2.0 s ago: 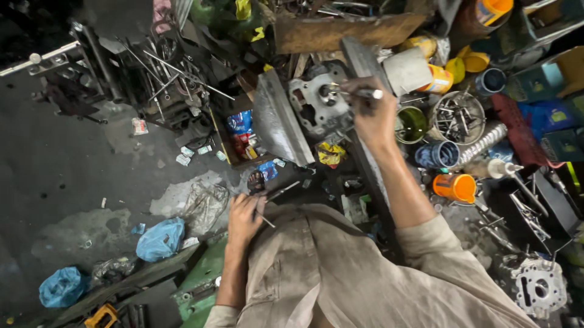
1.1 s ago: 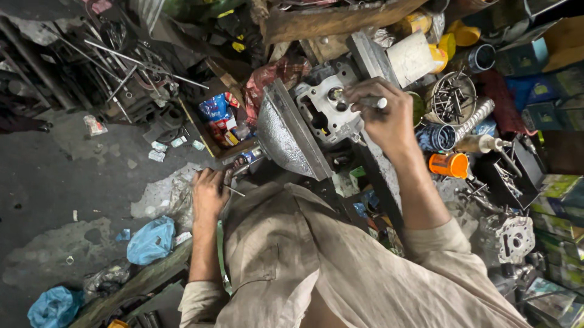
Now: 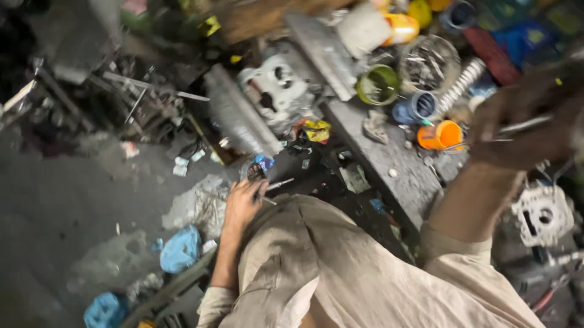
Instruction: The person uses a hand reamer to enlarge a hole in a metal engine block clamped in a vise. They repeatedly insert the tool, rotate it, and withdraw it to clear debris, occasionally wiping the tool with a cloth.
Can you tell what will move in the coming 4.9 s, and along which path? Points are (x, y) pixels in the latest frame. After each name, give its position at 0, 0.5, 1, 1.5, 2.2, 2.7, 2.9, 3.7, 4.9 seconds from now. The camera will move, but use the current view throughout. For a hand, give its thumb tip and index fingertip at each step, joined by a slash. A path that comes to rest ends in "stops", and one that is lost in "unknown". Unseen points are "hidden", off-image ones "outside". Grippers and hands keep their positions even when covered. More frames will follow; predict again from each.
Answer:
thick steel tool shank with cross hole: (524, 126) (404, 221) (537, 173) (522, 160) (530, 146) stops
steel reamer shaft with thin pilot tip: (271, 187) (273, 191) (274, 194) (275, 197) (279, 192) (281, 189) (286, 185) (358, 200) (406, 189)
thin steel crossbar rod: (265, 199) hidden hidden hidden hidden hidden (279, 180) (332, 205) (365, 172)
small round cutter head: hidden hidden hidden hidden (568, 189) (575, 194) (544, 188) (427, 187) (449, 196)
left hand: (266, 186)/(263, 180) (258, 202)/(251, 201) (280, 210)/(271, 211) (289, 196)/(275, 199) (291, 192)/(277, 192) (291, 184)/(274, 192) (290, 181)/(274, 185) (361, 207)/(354, 198) (386, 195)/(376, 194)
right hand: (528, 88)/(535, 69) (406, 230)/(407, 219) (540, 189)/(546, 177) (530, 183)/(540, 190) (565, 196)/(569, 182) (577, 194)/(573, 193) (548, 190)/(555, 184) (421, 198)/(425, 178) (453, 215)/(454, 196)

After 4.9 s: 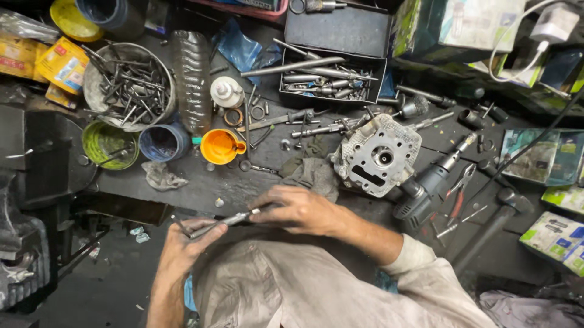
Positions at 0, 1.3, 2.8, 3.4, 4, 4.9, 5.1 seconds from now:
steel reamer shaft with thin pilot tip: (222, 224) (193, 233) (156, 273) outside outside outside outside
thin steel crossbar rod: (182, 227) (162, 236) (155, 304) (15, 293) outside (23, 304) (11, 299)
small round cutter head: (255, 214) (229, 221) (154, 252) outside outside outside outside
left hand: (221, 230)/(219, 228) (198, 236)/(200, 228) (152, 292)/(156, 273) outside outside outside outside
right hand: (276, 225)/(253, 218) (235, 203)/(246, 240) outside/(164, 274) outside outside outside (7, 252)/(9, 254)

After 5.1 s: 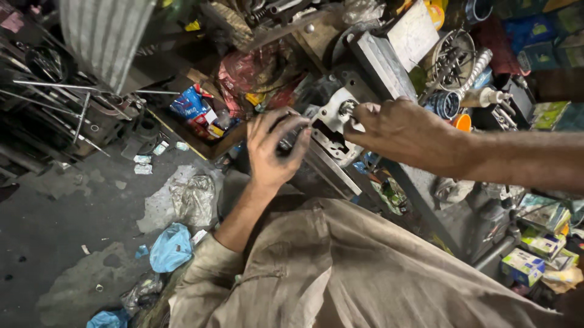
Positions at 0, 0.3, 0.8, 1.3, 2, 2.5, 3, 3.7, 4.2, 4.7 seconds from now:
steel reamer shaft with thin pilot tip: (358, 113) (363, 120) (374, 117) (391, 126) (381, 126) (376, 126) (362, 126) (363, 128) (364, 129) (391, 140)
thin steel crossbar rod: (382, 161) (387, 149) (395, 128) (375, 142) (367, 176) (413, 116) (322, 177) (409, 129) (333, 194) (428, 135)
small round cutter head: (348, 108) (352, 113) (348, 108) (371, 118) (356, 114) (349, 111) (350, 120) hidden hidden hidden
left hand: (307, 131)/(303, 120) (308, 133)/(304, 120) (303, 127)/(300, 116) (347, 174)/(333, 166) (342, 168)/(362, 118) (440, 76)/(381, 87) (330, 190)/(307, 143) (427, 105)/(387, 97) (337, 197)/(326, 136) (487, 99)/(487, 70)
right hand: (397, 126)/(349, 126) (393, 148)/(372, 132) (420, 115)/(383, 100) (420, 137)/(399, 112) (397, 157)/(399, 145) (433, 152)/(410, 138) (379, 167)/(386, 152) (447, 139)/(433, 117) (394, 170)/(389, 146) (415, 142)/(398, 131)

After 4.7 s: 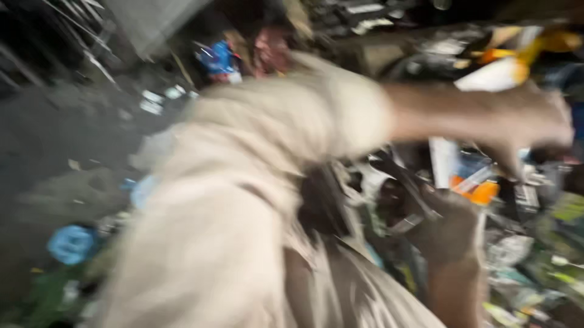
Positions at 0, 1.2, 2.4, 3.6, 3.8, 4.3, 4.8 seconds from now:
steel reamer shaft with thin pilot tip: (407, 187) (409, 194) (406, 193) (401, 190) (396, 183) (382, 161) (417, 193)
thin steel crossbar rod: (447, 196) hidden (440, 202) (407, 218) (432, 180) (327, 212) (422, 215)
right hand: (432, 203)/(419, 181) (415, 209)/(409, 184) (423, 205)/(408, 190) (426, 196)/(413, 187) (472, 204)/(490, 180) (387, 211)/(399, 185) (413, 191)/(400, 185)

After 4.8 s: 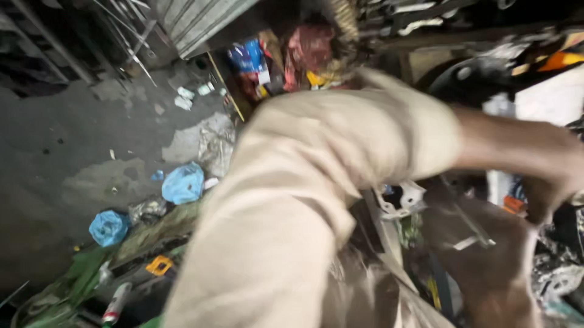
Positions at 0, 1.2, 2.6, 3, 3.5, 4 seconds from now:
steel reamer shaft with thin pilot tip: (467, 219) (448, 219) (439, 197) (421, 169) (456, 223) (439, 183)
thin steel crossbar rod: (470, 241) hidden (496, 205) (375, 199) (414, 202) (457, 206)
small round cutter head: hidden hidden (411, 159) (413, 154) (427, 183) (418, 155)
right hand: (467, 218)/(450, 209) (458, 208)/(443, 189) (478, 234)/(475, 199) (436, 209)/(447, 181) (446, 231)/(439, 213) (549, 238)/outside

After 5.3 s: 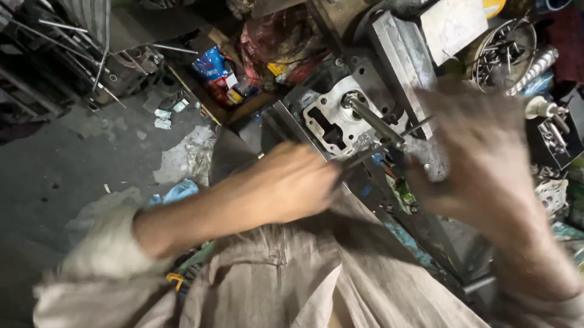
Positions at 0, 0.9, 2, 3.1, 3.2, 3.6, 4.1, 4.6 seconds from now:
steel reamer shaft with thin pilot tip: (377, 124) (398, 142) (415, 153) (408, 154) (405, 145) (377, 122) (381, 127) (383, 131)
thin steel crossbar rod: (388, 142) hidden (420, 183) (463, 106) (419, 179) (383, 148) (408, 135) (432, 123)
small round cutter head: (351, 102) (362, 114) hidden (377, 129) (372, 123) (353, 101) hidden hidden
right hand: (422, 149)/(433, 98) (404, 154)/(398, 140) (422, 150)/(402, 144) (404, 167)/(388, 160) (414, 144)/(398, 131) (423, 154)/(428, 109) (403, 185)/(404, 143) (440, 173)/(428, 149)

